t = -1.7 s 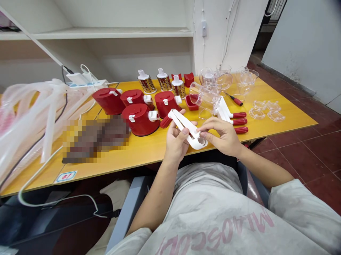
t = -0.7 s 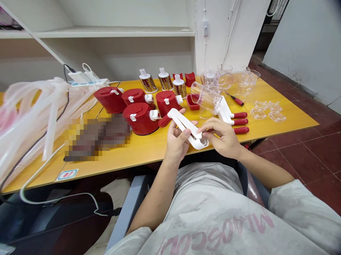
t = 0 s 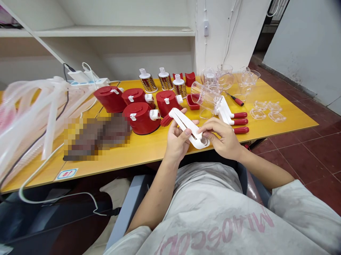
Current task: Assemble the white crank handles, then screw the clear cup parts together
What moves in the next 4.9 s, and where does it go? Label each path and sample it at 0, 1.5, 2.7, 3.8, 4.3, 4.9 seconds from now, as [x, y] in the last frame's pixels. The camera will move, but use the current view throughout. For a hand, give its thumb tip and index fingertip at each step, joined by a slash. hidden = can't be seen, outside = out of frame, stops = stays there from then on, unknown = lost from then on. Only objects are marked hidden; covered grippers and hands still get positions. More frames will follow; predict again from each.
white crank handle with red grip: [185, 130] [184, 129] [185, 129] [183, 127] [181, 125] [178, 126]
right hand: [202, 133]/[197, 134] [204, 131]/[200, 134] [204, 134]/[198, 136] [204, 136]/[191, 135] [204, 133]/[190, 133] [193, 140]/[195, 127]

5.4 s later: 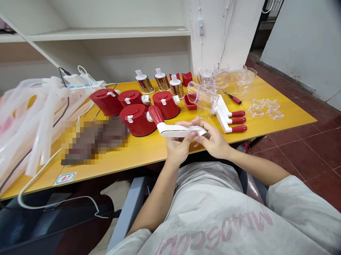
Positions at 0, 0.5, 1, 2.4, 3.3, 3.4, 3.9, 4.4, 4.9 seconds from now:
white crank handle with red grip: [175, 131] [175, 132] [175, 137] [174, 136] [174, 135] [174, 135] [176, 135] [177, 132] [184, 132]
left hand: [197, 131]/[191, 126] [197, 132]/[190, 128] [199, 134]/[194, 130] [167, 145]/[190, 134] [188, 135]/[187, 130] [186, 135]/[187, 130] [195, 134]/[193, 129] [181, 133]/[190, 127] [190, 129]/[197, 133]
right hand: [192, 137]/[190, 127] [191, 137]/[189, 127] [195, 136]/[191, 130] [194, 134]/[191, 126] [193, 136]/[190, 127] [194, 136]/[190, 125] [191, 137]/[190, 130] [190, 138]/[188, 131] [190, 142]/[196, 144]

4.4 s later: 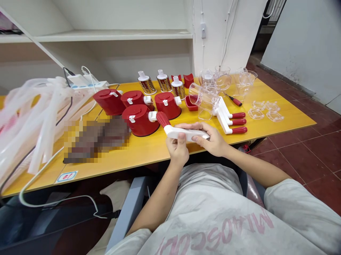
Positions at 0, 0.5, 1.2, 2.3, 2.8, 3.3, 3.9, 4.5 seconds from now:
white crank handle with red grip: [178, 132] [185, 133] [188, 130] [186, 128] [187, 127] [187, 129] [187, 128] [183, 128]
left hand: [183, 133]/[191, 128] [192, 130]/[198, 134] [199, 131]/[203, 132] [192, 129]/[195, 129] [194, 128]/[196, 125] [205, 135]/[200, 129] [201, 131]/[199, 130] [185, 126]/[190, 125]
right hand: [191, 138]/[189, 131] [191, 142]/[196, 145] [188, 144]/[194, 144] [185, 139]/[194, 145] [189, 145]/[191, 141] [190, 144]/[194, 144] [192, 145]/[196, 145] [189, 142]/[182, 129]

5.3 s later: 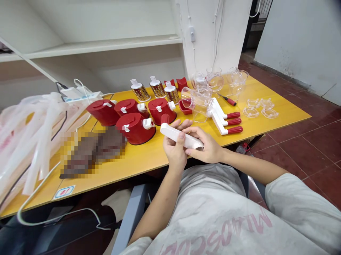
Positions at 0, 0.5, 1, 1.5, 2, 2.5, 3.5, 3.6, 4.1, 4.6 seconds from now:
white crank handle with red grip: [178, 135] [218, 118] [204, 139] [188, 127] [228, 90] [222, 101] [218, 103] [219, 102] stops
left hand: [183, 131]/[180, 123] [185, 138]/[199, 144] [211, 159]/[207, 152] [193, 143]/[197, 137] [208, 141]/[206, 146] stops
right hand: [185, 151]/[183, 134] [231, 125]/[229, 98] [208, 126]/[201, 108] [194, 138]/[193, 114] [233, 105]/[228, 96] [226, 108]/[224, 107] [211, 116]/[218, 105] stops

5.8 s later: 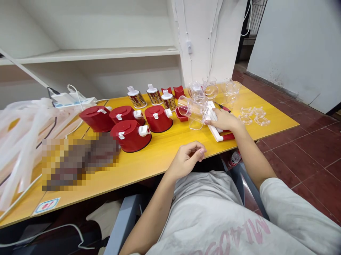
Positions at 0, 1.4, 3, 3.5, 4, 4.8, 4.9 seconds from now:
clear plastic grater housing: [192, 110] [183, 132] [182, 130] stops
left hand: [206, 148]/[205, 154] [171, 136]/[157, 126] unknown
right hand: [204, 121]/[212, 111] [196, 141]/[188, 100] [259, 112]/[255, 100] [252, 106]/[251, 101] [249, 104]/[249, 104] [243, 111]/[247, 108] [243, 111]/[246, 108]

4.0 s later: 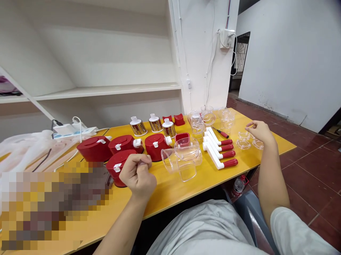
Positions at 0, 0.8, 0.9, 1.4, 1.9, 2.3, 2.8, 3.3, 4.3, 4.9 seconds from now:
clear plastic grater housing: [183, 159] [183, 159] [182, 159] [183, 160] [184, 164] [185, 167] [185, 164] stops
clear plastic locking ring: [244, 135] [243, 136] [242, 136] [242, 131] [240, 125] [216, 125] [186, 151] stops
left hand: [145, 160]/[148, 164] [174, 161]/[166, 143] [176, 161]/[169, 144] [178, 161]/[171, 145] [178, 163]/[174, 151] [178, 166]/[175, 155] [181, 167]/[173, 148] [182, 167]/[177, 153] stops
right hand: [246, 129]/[246, 128] [241, 135]/[244, 132] [241, 135]/[244, 132] [241, 129]/[244, 126] [242, 122]/[244, 116] [218, 126]/[216, 124] [200, 154]/[193, 158] [203, 144]/[195, 149] [196, 160]/[189, 158] [198, 169]/[190, 158]

